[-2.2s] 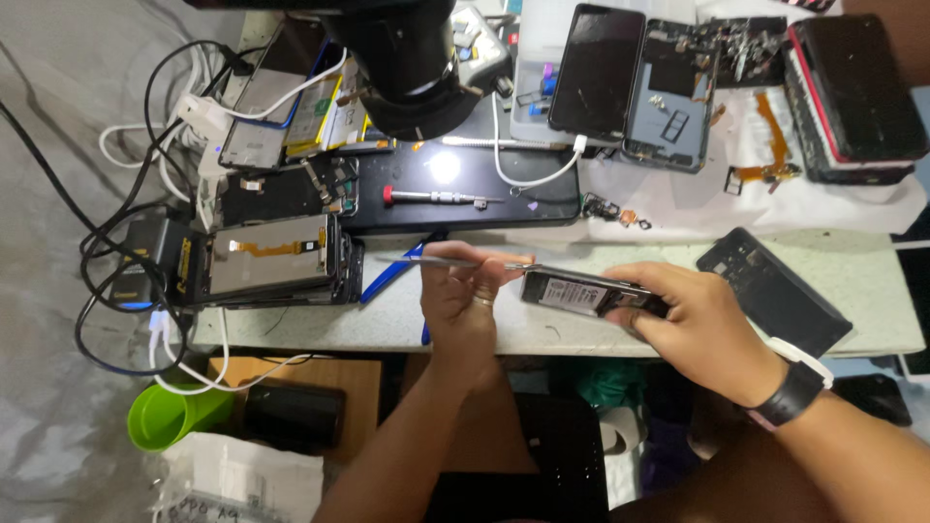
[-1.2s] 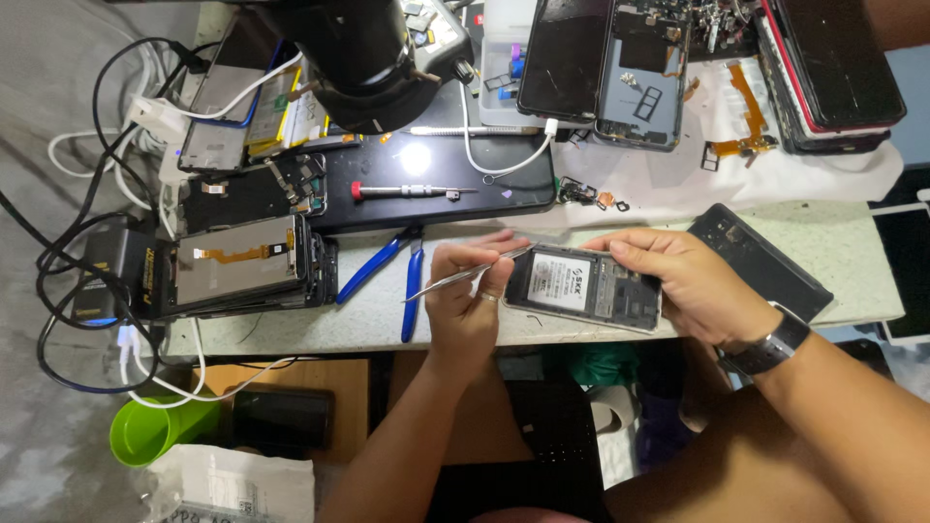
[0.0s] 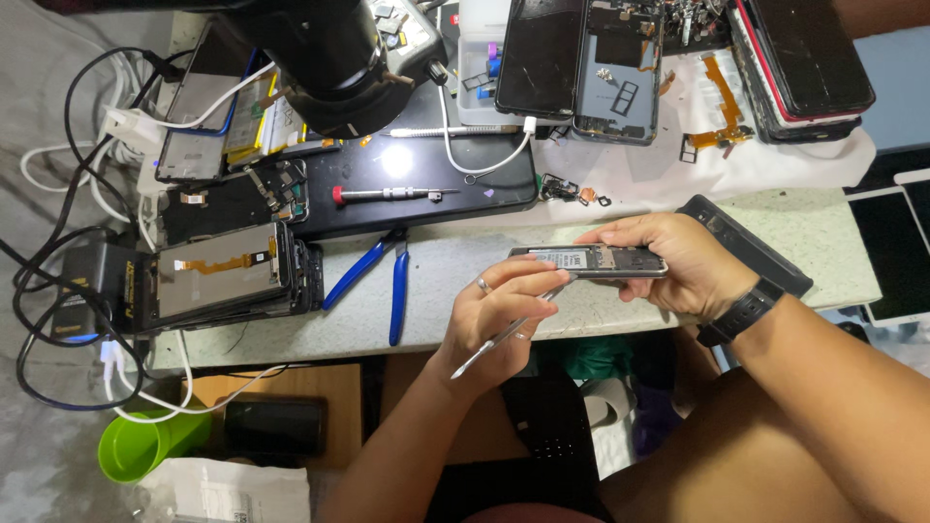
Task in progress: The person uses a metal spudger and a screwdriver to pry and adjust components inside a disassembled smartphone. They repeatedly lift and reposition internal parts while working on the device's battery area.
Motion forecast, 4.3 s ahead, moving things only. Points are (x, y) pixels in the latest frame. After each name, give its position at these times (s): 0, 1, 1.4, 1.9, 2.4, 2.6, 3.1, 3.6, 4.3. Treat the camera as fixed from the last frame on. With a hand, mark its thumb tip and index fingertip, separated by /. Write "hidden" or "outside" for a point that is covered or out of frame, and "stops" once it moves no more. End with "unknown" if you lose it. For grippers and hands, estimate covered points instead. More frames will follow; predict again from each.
backless smartphone with white battery label: (589, 261) (588, 266) (586, 270) (585, 271) (586, 270) (587, 270) (573, 255) (595, 239) (586, 227)
metal spudger: (506, 333) (532, 363) (512, 335) (526, 360) (551, 387) (542, 384) (495, 343) (487, 276) (509, 256)
left hand: (553, 297)/(544, 301) (564, 315)/(556, 319) (555, 309)/(550, 317) (545, 325)/(553, 323) (579, 326)/(558, 340) (571, 334)/(563, 331) (544, 312)/(533, 306) (547, 258)/(528, 249) (569, 236)/(548, 231)
right hand: (609, 230)/(583, 246) (611, 236)/(583, 246) (606, 235)/(581, 243) (607, 233)/(582, 243) (609, 234)/(585, 243) (607, 232)/(582, 243) (600, 263)/(602, 211) (630, 233)/(631, 203) (609, 227)/(613, 205)

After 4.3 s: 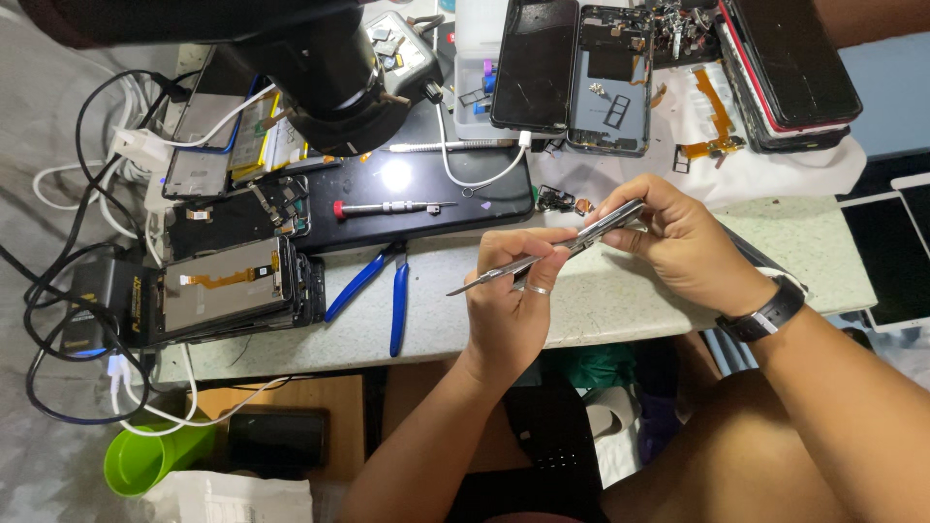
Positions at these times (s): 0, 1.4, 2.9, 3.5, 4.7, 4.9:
backless smartphone with white battery label: (581, 241) (571, 247) (568, 246) (569, 248) (567, 241) (562, 240)
metal spudger: (506, 270) (499, 258) (497, 230) (490, 238) (506, 279) (494, 266)
left hand: (564, 250)/(543, 246) (550, 248)/(530, 245) (543, 236)/(519, 231) (538, 236)/(518, 237) (554, 269)/(537, 264) (541, 254)/(522, 249)
right hand: (605, 240)/(608, 219) (587, 250)/(594, 230) (589, 247)/(592, 231) (591, 247)/(594, 231) (749, 65)/(758, 42) outside

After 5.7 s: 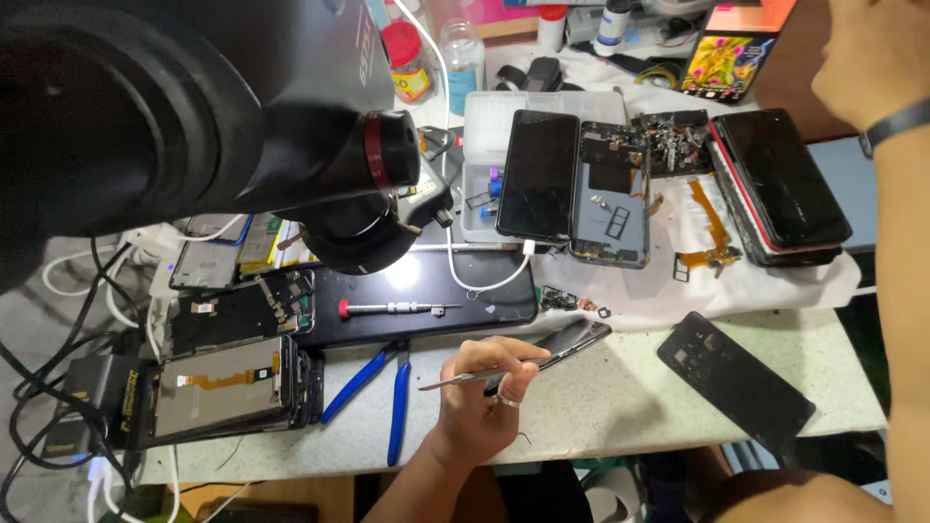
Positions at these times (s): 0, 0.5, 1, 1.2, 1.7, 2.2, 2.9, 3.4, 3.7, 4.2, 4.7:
backless smartphone with white battery label: (552, 354) (554, 356) (573, 364) (564, 366) (580, 358) (573, 358) (577, 364) (572, 356) (561, 353) (572, 366) (544, 396)
metal spudger: (482, 373) (471, 376) (488, 422) (482, 412) (529, 455) (462, 418) (486, 389) (539, 486) (510, 490) (495, 344) (508, 342)
left hand: (531, 367)/(512, 364) (521, 362)/(498, 364) (545, 396)/(517, 398) (539, 393)/(514, 394) (568, 420)/(551, 425) (514, 411)/(492, 410) (532, 402)/(506, 391) (531, 447)/(546, 436) (513, 441)/(525, 438) (526, 378)/(507, 363) (533, 374)/(519, 358)
right hand: (833, 51)/(834, 19) (615, 345)/(626, 304) (580, 369)/(586, 300) (577, 371)/(584, 294) (580, 378)/(588, 288) (584, 365)/(592, 280) (586, 375)/(592, 288) (582, 380)/(598, 287) (581, 377)/(584, 314) (608, 357)/(610, 365) (547, 404)/(547, 372)

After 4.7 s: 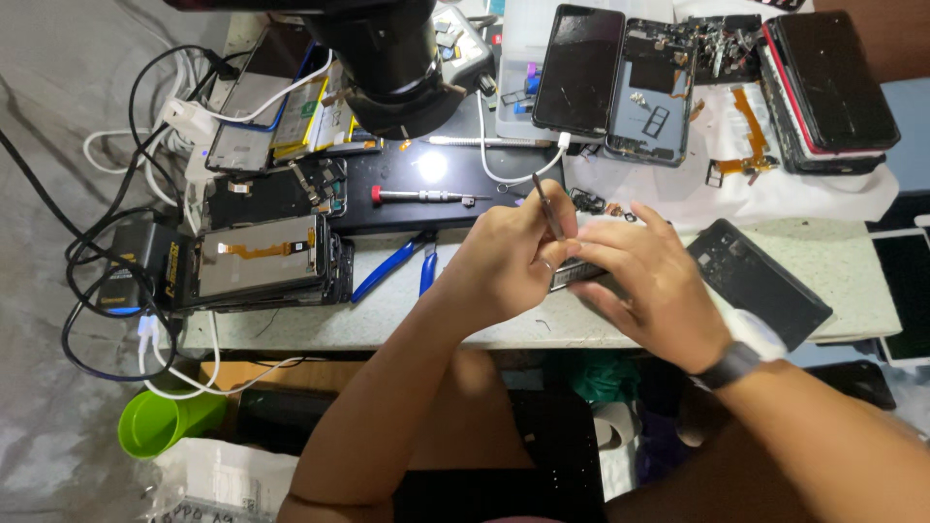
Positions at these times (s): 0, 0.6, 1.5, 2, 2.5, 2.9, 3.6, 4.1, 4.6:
metal spudger: (549, 212) (533, 221) (514, 206) (520, 209) (505, 209) (475, 203) (488, 211) (488, 223) (479, 227)
left hand: (571, 246)/(559, 226) (562, 244)/(545, 229) (547, 242)/(528, 222) (545, 253)/(529, 231) (536, 240)/(525, 217) (507, 210)/(495, 201) (514, 206)/(502, 203) (506, 216)/(497, 214) (503, 223)/(489, 218)
right hand: (579, 283)/(584, 244) (576, 265)/(583, 249) (583, 262)/(585, 254) (585, 261)/(585, 253) (580, 265)/(567, 251) (575, 248)/(572, 231) (592, 247)/(590, 227) (587, 250)/(588, 233) (581, 255)/(583, 234)

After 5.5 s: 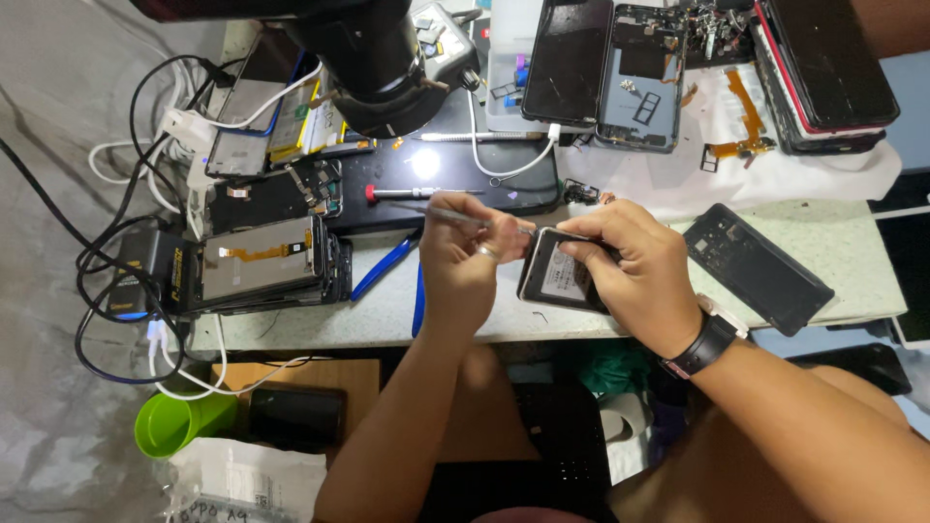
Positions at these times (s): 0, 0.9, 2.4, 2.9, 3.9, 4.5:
backless smartphone with white battery label: (571, 273) (588, 248) (603, 222) (595, 234) (597, 233) (589, 235)
metal spudger: (472, 221) (490, 187) (568, 184) (498, 213) (495, 198) (493, 186)
left hand: (509, 219)/(484, 209) (555, 210)/(528, 199) (586, 219)/(593, 192) (534, 213)/(515, 198) (553, 226)/(536, 205) (549, 217)/(525, 195)
right hand: (571, 246)/(572, 230) (606, 220)/(610, 186) (588, 268)/(612, 212) (567, 266)/(607, 211) (564, 272)/(596, 229) (568, 267)/(599, 225)

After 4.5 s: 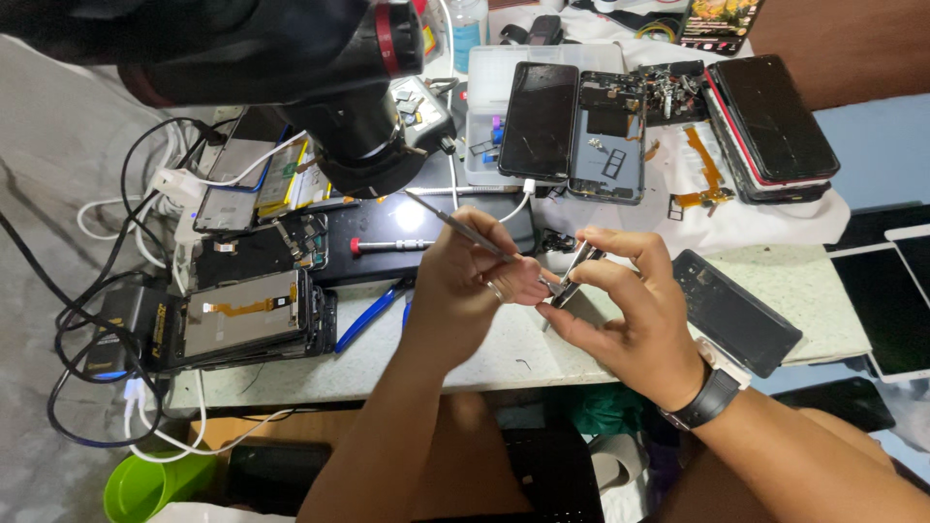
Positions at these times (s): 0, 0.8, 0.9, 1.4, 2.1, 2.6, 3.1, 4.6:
backless smartphone with white battery label: (567, 282) (567, 282) (569, 281) (575, 278) (573, 275) (595, 258) (598, 249) (560, 283)
metal spudger: (477, 238) (509, 241) (496, 240) (509, 250) (485, 232) (517, 251) (531, 264) (497, 261)
left hand: (529, 266)/(506, 246) (541, 258)/(519, 239) (536, 261)/(511, 237) (562, 283)/(537, 270) (551, 258)/(524, 246) (567, 249)/(546, 242) (583, 253)/(566, 246) (536, 262)/(519, 246)
right hand: (549, 311)/(575, 272) (552, 313)/(575, 272) (553, 312)/(577, 270) (556, 311)/(575, 272) (587, 277)/(582, 258) (624, 231)/(635, 213) (625, 226)/(633, 213) (594, 288)/(624, 274)

